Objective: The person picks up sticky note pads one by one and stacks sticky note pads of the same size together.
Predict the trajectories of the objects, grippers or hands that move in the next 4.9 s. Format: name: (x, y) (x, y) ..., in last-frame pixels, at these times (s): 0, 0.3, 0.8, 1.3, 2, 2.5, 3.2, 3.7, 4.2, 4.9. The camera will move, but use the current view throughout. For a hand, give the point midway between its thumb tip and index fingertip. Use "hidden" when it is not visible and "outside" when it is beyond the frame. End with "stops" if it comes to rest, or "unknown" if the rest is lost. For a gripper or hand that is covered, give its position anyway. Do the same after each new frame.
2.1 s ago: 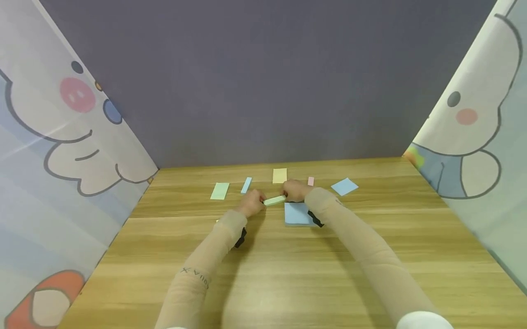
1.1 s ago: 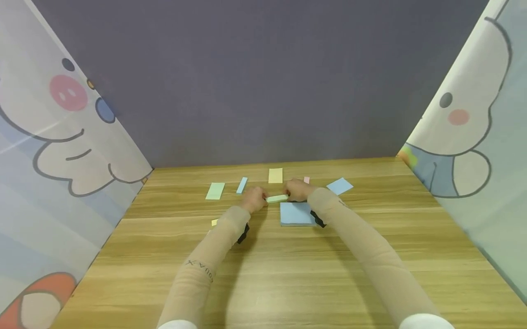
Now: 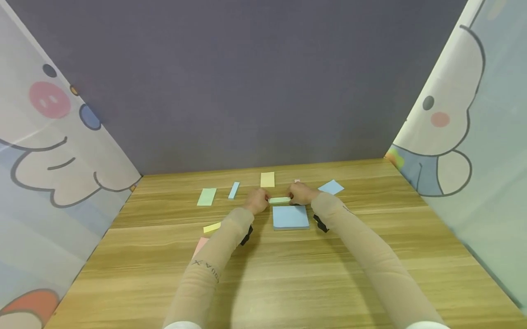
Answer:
left hand: (269, 204) (270, 202) (270, 202) (264, 200) (242, 191) (231, 190) (230, 196) stops

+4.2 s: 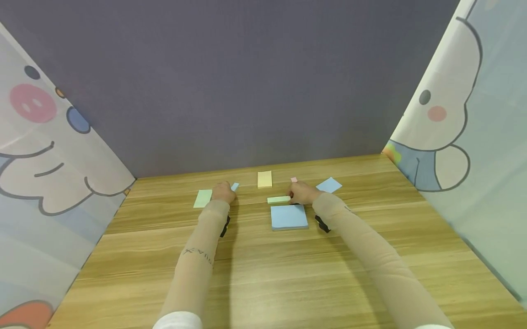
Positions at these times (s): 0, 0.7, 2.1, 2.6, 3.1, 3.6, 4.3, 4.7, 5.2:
narrow blue sticky note pad: (234, 188) (234, 189) (252, 185) (258, 189) (265, 190) (269, 191) (274, 193) (277, 195) (279, 195)
left hand: (228, 195) (227, 195) (248, 191) (253, 194) (260, 195) (265, 196) (271, 197) (273, 198) (275, 199)

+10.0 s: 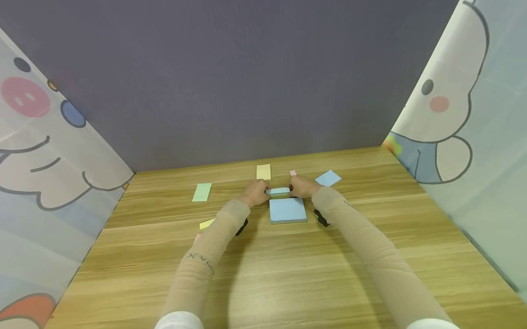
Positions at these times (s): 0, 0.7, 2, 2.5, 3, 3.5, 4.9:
left hand: (270, 195) (270, 195) (266, 196) (265, 197) (264, 197) (258, 193) (227, 211)

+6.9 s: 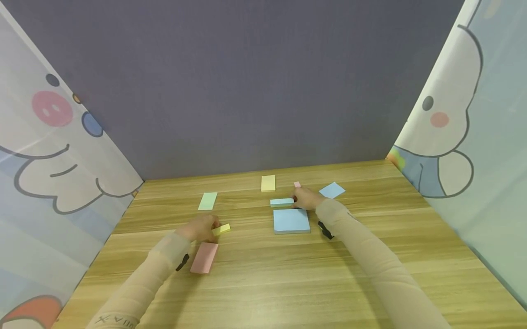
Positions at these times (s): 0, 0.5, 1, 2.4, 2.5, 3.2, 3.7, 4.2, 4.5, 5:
narrow yellow sticky note pad: (221, 229) (221, 231) (222, 230) (233, 219) (234, 217) (242, 211) (248, 207) (255, 203) (259, 201) (266, 199)
left hand: (213, 240) (212, 240) (214, 240) (224, 223) (224, 222) (233, 215) (238, 212) (246, 208) (251, 206) (258, 205)

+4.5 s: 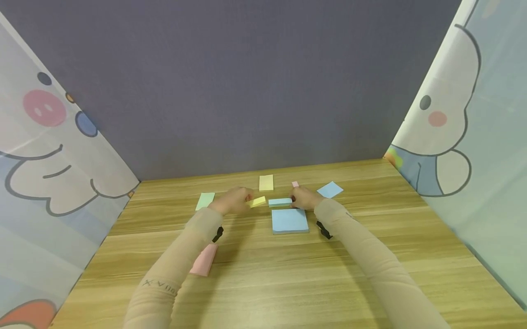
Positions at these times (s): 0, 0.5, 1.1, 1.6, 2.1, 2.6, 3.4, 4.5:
narrow yellow sticky note pad: (257, 202) (264, 200) (269, 197) (272, 197) (276, 198) (280, 198) (284, 199) (284, 200)
left hand: (248, 206) (256, 205) (261, 203) (265, 203) (268, 203) (272, 203) (277, 203) (276, 204)

